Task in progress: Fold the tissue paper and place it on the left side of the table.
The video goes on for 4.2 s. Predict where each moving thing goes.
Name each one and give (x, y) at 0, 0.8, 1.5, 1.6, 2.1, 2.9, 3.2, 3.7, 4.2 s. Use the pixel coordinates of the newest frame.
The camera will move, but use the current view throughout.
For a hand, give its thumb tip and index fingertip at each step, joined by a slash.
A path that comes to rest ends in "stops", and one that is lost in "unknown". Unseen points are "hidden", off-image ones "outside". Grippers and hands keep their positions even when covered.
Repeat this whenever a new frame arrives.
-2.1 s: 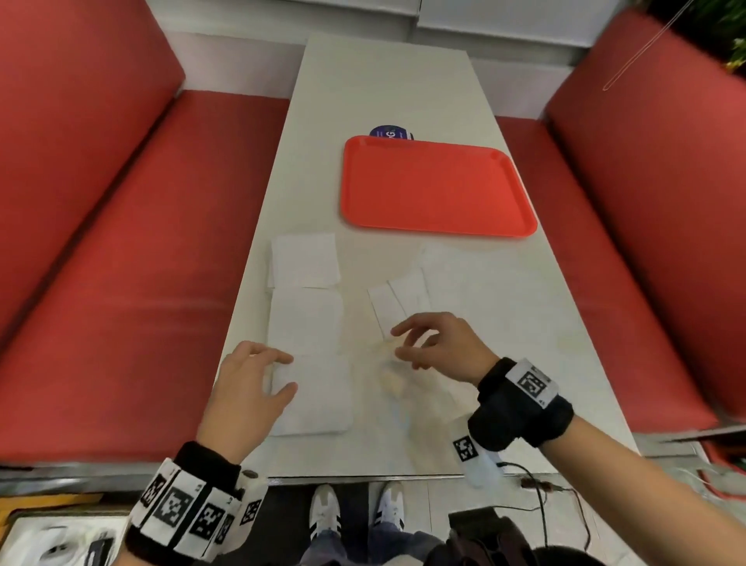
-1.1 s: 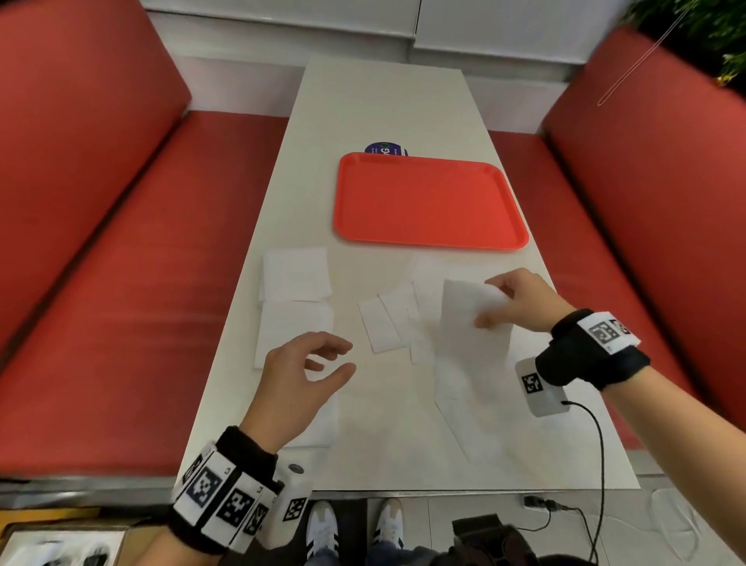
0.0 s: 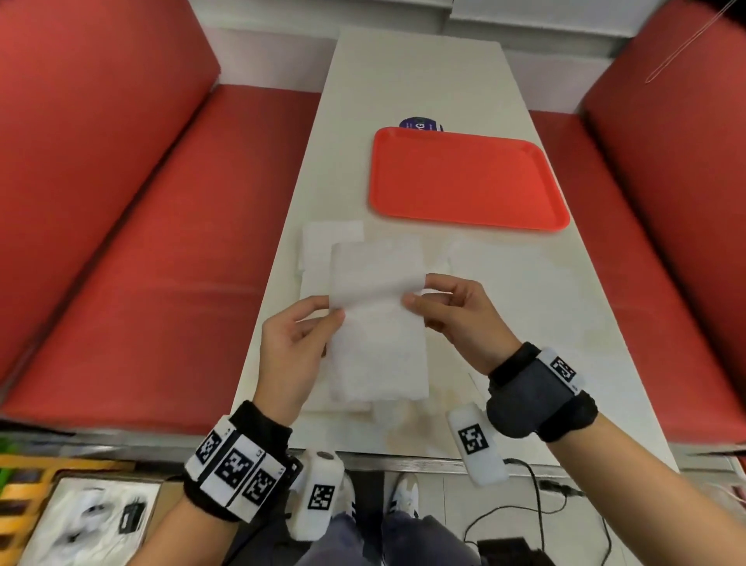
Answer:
white tissue sheet: (378, 317) (329, 366) (340, 377) (337, 383) (328, 410) (340, 381) stops
white tissue sheet: hidden hidden hidden hidden (521, 390) (521, 390) (521, 390) (522, 382) (431, 325)
left hand: (340, 312)/(348, 305) (307, 358)/(308, 320) (333, 345)/(336, 319) (334, 336)/(339, 334) (315, 365)/(313, 359) (323, 375)/(322, 349) (349, 367)/(354, 350) (357, 367)/(364, 355) (413, 323)/(407, 337)
right hand: (405, 301)/(399, 294) (346, 358)/(358, 317) (356, 335)/(358, 336) (352, 340)/(355, 338) (346, 401)/(376, 365) (388, 372)/(389, 344) (539, 381)/(497, 338) (525, 374)/(527, 355) (456, 299)/(448, 291)

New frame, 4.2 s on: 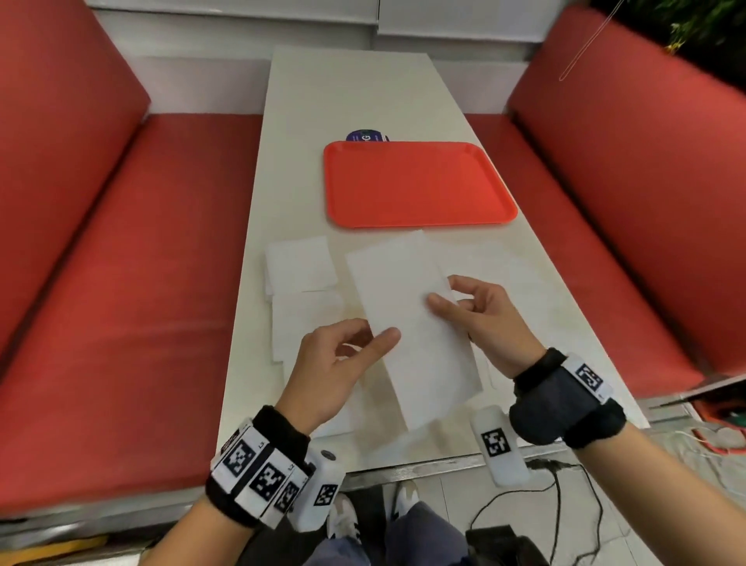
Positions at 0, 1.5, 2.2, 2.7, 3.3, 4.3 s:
white tissue sheet: (414, 329) (320, 425) (329, 404) stops
white tissue sheet: hidden (454, 292) (454, 292) (453, 297) (397, 329) (280, 326)
left hand: (395, 330)/(390, 344) (291, 434)/(292, 400) (299, 405)/(307, 371) (315, 383)/(319, 367) (343, 318)/(356, 336) (236, 291)/(265, 299)
right hand: (431, 300)/(421, 293) (345, 410)/(365, 394) (385, 344)/(388, 332) (447, 313)/(487, 277) (415, 302)/(406, 289) (343, 292)/(326, 298)

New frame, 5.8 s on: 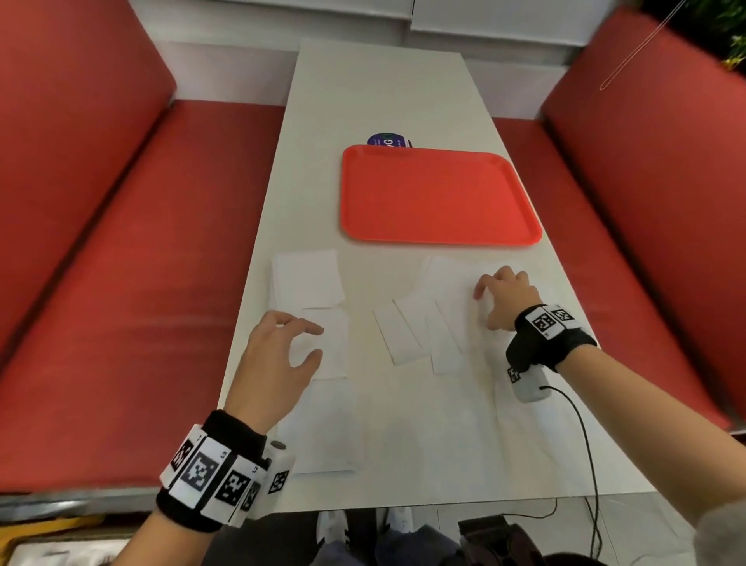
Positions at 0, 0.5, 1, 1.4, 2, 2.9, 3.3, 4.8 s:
white tissue sheet: (470, 313) (473, 312) (430, 311) (387, 364) (327, 393) (310, 344) (318, 340) hidden
white tissue sheet: hidden hidden hidden hidden hidden hidden (452, 338) (335, 375)
left hand: (320, 348)/(325, 329) (345, 359)/(350, 344) (363, 306)/(387, 347) (361, 343)/(353, 315) (289, 373)/(294, 359) (292, 356)/(291, 335) (307, 340)/(309, 323) (303, 360)/(308, 342)
right hand: (495, 317)/(478, 296) (491, 326)/(485, 296) (448, 326)/(439, 322) (445, 299)/(428, 293) (352, 354)/(339, 342) (337, 345)/(329, 328) (478, 333)/(460, 300) (371, 337)/(361, 335)

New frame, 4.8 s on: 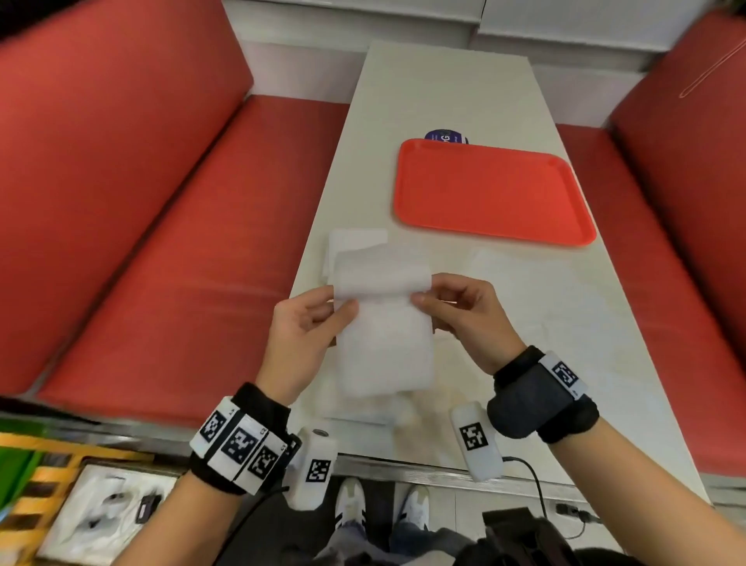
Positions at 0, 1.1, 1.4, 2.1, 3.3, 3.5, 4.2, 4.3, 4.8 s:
white tissue sheet: (384, 321) (365, 379) stops
white tissue sheet: hidden (580, 385) (580, 385) (577, 368) (354, 363) (354, 302) (363, 303) stops
left hand: (355, 308)/(362, 291) (336, 380)/(338, 353) (384, 362)/(390, 346) (460, 357)/(456, 363) (339, 338)/(347, 323) (339, 311)/(346, 290) (345, 317)/(348, 308) stops
right hand: (417, 298)/(409, 294) (409, 373)/(406, 346) (596, 396)/(576, 353) (577, 348)/(572, 338) (384, 354)/(382, 338) (383, 295)/(381, 284) (503, 302)/(480, 274) (500, 311)/(477, 274) (498, 289)/(505, 279)

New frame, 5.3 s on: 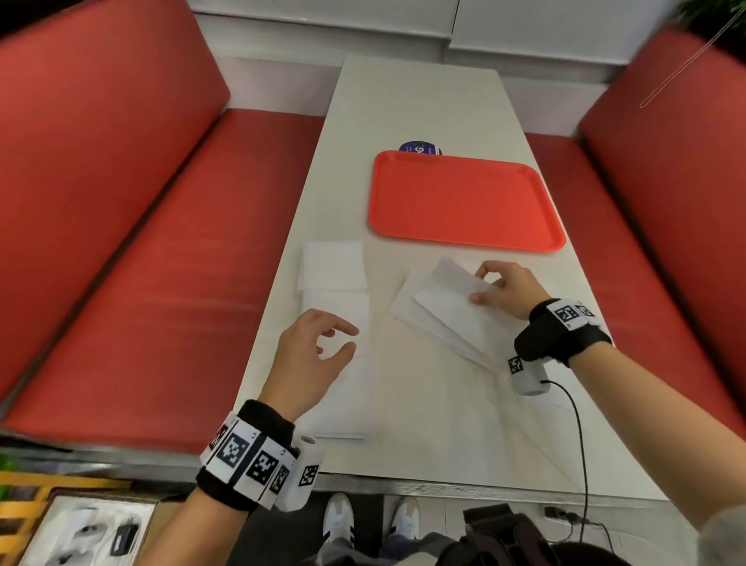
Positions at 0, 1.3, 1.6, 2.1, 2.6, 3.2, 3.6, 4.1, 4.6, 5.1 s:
white tissue sheet: (464, 306) (348, 338) (328, 376) (346, 396) (333, 409) stops
white tissue sheet: hidden hidden (446, 312) (446, 312) (449, 309) (434, 311) (329, 329) (295, 295) (300, 306) (291, 306)
left hand: (354, 345)/(360, 334) (305, 334)/(309, 320) (303, 346)/(309, 340) (341, 430)/(351, 370) (338, 417)/(359, 369) (348, 366)/(349, 333) (329, 305)/(338, 308) (306, 301)/(316, 291) (308, 313)/(316, 294) (330, 334)/(368, 308)
right hand: (472, 297)/(479, 289) (379, 325)/(363, 316) (367, 354)/(356, 355) (356, 387)/(349, 364) (464, 322)/(478, 288) (439, 297)/(447, 301) (379, 309)/(374, 293) (375, 300)/(367, 302) (366, 309)/(360, 298) (392, 312)/(389, 295)

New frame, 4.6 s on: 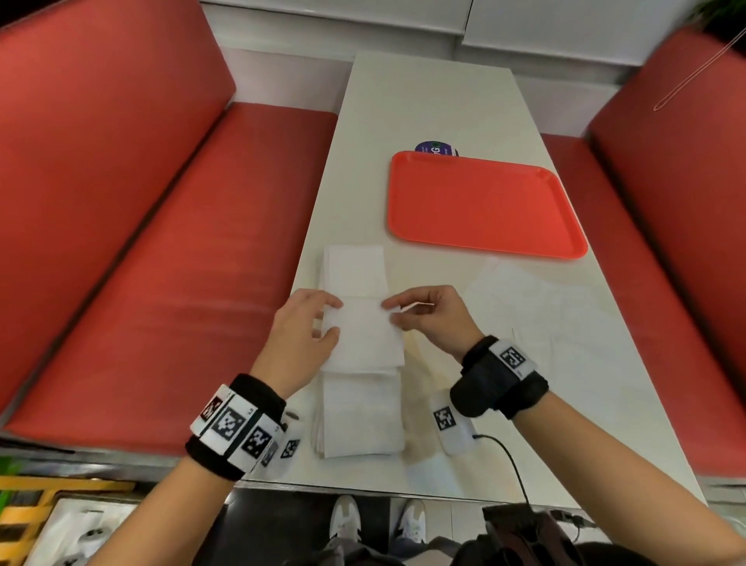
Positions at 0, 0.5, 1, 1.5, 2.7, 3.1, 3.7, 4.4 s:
white tissue sheet: (589, 362) (589, 362) (589, 362) (598, 344) (407, 381) (435, 394) (401, 379) (396, 392)
left hand: (336, 324)/(344, 304) (354, 343)/(393, 317) (357, 336)/(389, 316) (381, 337)/(403, 326) (386, 347)/(381, 336) (426, 362)/(404, 330) (368, 357)/(363, 329) (348, 352)/(366, 364)
right hand: (394, 320)/(387, 308) (417, 321)/(413, 304) (570, 346)/(623, 337) (585, 350)/(622, 326) (439, 354)/(441, 306) (413, 358)/(412, 289) (433, 351)/(430, 390) (442, 354)/(426, 370)

